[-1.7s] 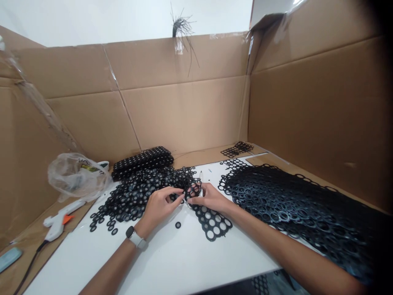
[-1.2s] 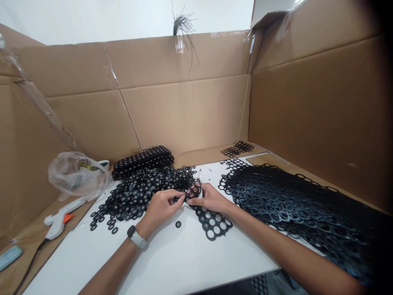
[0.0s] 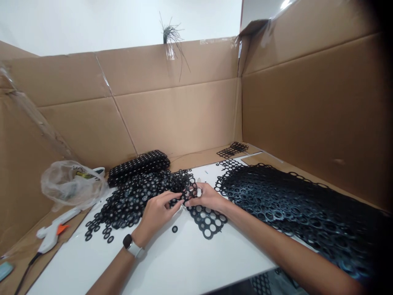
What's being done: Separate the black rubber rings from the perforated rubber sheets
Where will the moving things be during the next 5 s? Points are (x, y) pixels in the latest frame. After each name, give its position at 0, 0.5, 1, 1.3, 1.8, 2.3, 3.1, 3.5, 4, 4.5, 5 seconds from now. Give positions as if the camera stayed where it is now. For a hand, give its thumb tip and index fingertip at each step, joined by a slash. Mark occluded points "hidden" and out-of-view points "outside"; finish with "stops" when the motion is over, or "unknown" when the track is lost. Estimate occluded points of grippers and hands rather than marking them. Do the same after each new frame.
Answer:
left hand: (181, 201)/(182, 196) (178, 199)/(180, 205) (145, 181)/(145, 180) (168, 192)/(170, 188) (181, 202)/(183, 197) (180, 204)/(183, 199) (180, 203)/(184, 198) (178, 202)/(181, 198) (179, 202)/(182, 199) (178, 201)/(180, 200) (179, 205)/(181, 197)

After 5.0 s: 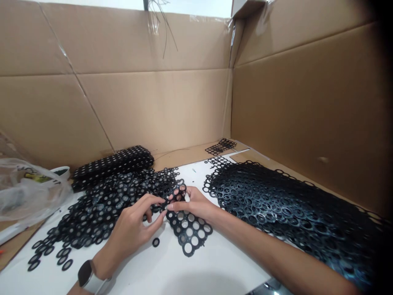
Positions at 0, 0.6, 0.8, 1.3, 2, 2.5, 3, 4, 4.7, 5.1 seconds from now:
black rubber sheet with large holes: (187, 223) (187, 221) (187, 221) (187, 225) (182, 229) (183, 222) (182, 218) (180, 212) (182, 211) (180, 214)
small white pen-like tool: (187, 196) (187, 196) (187, 196) (186, 197) (181, 203) (183, 198) (185, 196) (186, 194) stops
left hand: (162, 212)/(163, 203) (163, 211)/(165, 204) (163, 210)/(164, 202) (162, 216)/(166, 207) (158, 209)/(156, 221) (118, 184)/(124, 188) (156, 205)/(160, 201) (135, 191)/(137, 191) (163, 210)/(165, 201) (163, 210)/(166, 204)
right hand: (168, 212)/(171, 198) (168, 211)/(174, 198) (168, 210)/(170, 198) (169, 214)/(172, 198) (165, 225)/(164, 208) (166, 219)/(168, 202) (168, 217)/(169, 197) (167, 209)/(171, 196) (170, 209)/(174, 191) (169, 210)/(173, 193)

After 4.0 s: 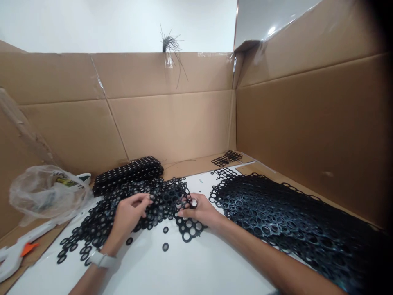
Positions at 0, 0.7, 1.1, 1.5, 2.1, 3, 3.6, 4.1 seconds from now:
black rubber sheet with large holes: (189, 220) (190, 218) (189, 221) (186, 224) (187, 218) (186, 216) (180, 199) (182, 202)
small white pen-like tool: (194, 202) (195, 199) (194, 201) (193, 205) (193, 205) (194, 203) (193, 205) (190, 213)
left hand: (149, 197)/(150, 198) (173, 216)/(175, 208) (173, 216)/(176, 211) (171, 214)/(174, 212) (140, 195)/(140, 194) (175, 216)/(175, 212) (169, 204)/(166, 205) (172, 208)/(169, 207)
right hand: (177, 215)/(180, 204) (180, 215)/(183, 199) (179, 216)/(182, 201) (176, 221)/(178, 205) (182, 219)/(180, 207) (178, 210)/(179, 206) (178, 211)/(180, 210) (178, 215)/(182, 215)

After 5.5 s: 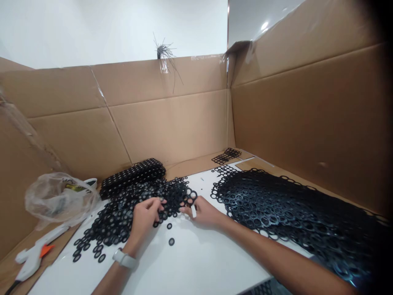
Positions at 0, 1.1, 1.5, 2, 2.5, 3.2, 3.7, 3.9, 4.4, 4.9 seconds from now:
black rubber sheet with large holes: (185, 200) (187, 205) (184, 203) (187, 195) (186, 203) (204, 186) hidden hidden hidden hidden
small white pen-like tool: (193, 211) (193, 215) (193, 211) (194, 206) (194, 209) (220, 174) (348, 186) (312, 174) (185, 188) (181, 197)
left hand: (158, 198)/(162, 205) (177, 210)/(180, 212) (169, 202)/(170, 207) (160, 200)/(160, 196) (177, 212)/(177, 204) (172, 209)/(175, 204) (173, 209)/(178, 208) (174, 210)/(177, 211) (173, 210)/(163, 222) (158, 205)/(163, 220)
right hand: (179, 210)/(183, 213) (178, 219)/(184, 220) (177, 217)/(185, 218) (178, 207)/(191, 216) (178, 210)/(192, 222) (215, 188)/(217, 194) (348, 200)/(368, 211) (308, 185)/(335, 194) (186, 190)/(182, 188) (181, 201)/(177, 198)

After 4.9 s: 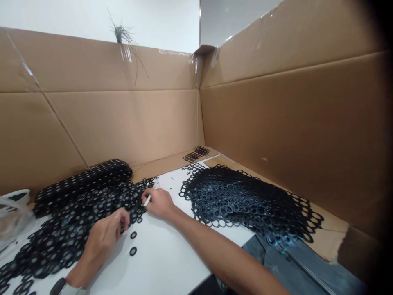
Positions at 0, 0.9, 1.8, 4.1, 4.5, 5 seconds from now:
black rubber sheet filled with rings: hidden hidden (97, 174) hidden outside (135, 284)

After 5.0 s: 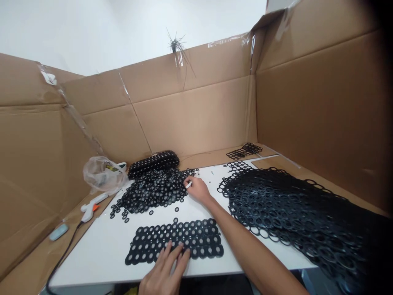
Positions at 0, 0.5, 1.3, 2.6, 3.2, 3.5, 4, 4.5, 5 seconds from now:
left hand: (173, 267)/(190, 248) (173, 222)/(180, 215) (170, 202)/(172, 200) (151, 213)/(150, 211) (140, 188)/(141, 183) (142, 178)/(144, 175) (143, 182)/(145, 179) stops

